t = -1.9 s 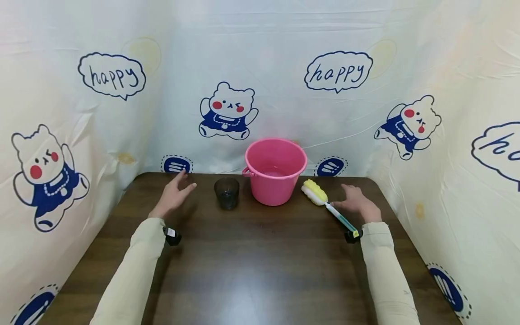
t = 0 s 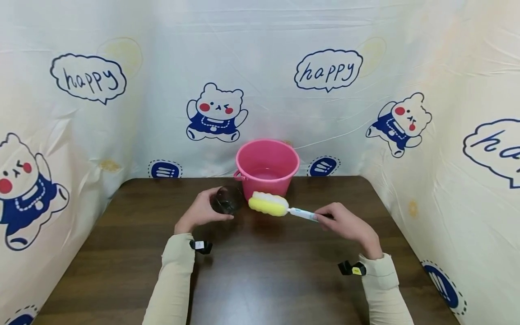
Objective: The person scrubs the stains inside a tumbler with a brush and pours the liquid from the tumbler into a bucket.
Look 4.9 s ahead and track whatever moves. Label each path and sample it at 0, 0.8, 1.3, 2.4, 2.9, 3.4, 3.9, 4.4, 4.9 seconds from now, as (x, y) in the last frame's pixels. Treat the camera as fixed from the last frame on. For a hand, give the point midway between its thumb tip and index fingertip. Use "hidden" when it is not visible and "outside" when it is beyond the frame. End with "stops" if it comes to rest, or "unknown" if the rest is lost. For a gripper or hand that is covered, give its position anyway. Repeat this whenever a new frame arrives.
dark translucent tumbler: (223, 201) (236, 207) (244, 211) (248, 213) stops
yellow and white sponge brush with teal handle: (297, 213) (272, 199) (275, 202) (278, 204) (279, 201) (281, 208) (280, 206) (281, 205) (282, 210)
left hand: (224, 203) (235, 210) (243, 213) (247, 215) stops
right hand: (307, 223) (276, 201) (275, 200) (278, 205) (280, 202) (282, 208) (280, 205) (281, 207) (281, 210)

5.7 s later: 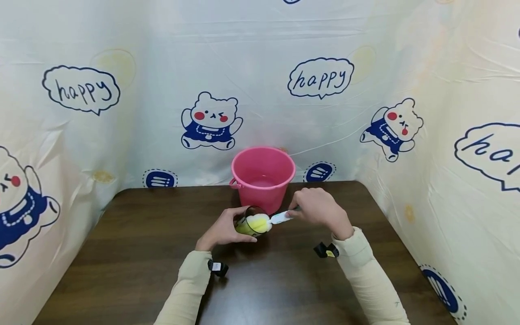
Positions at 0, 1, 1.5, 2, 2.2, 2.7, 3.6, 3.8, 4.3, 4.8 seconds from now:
yellow and white sponge brush with teal handle: (281, 218) (275, 206) (274, 208) (278, 212) stops

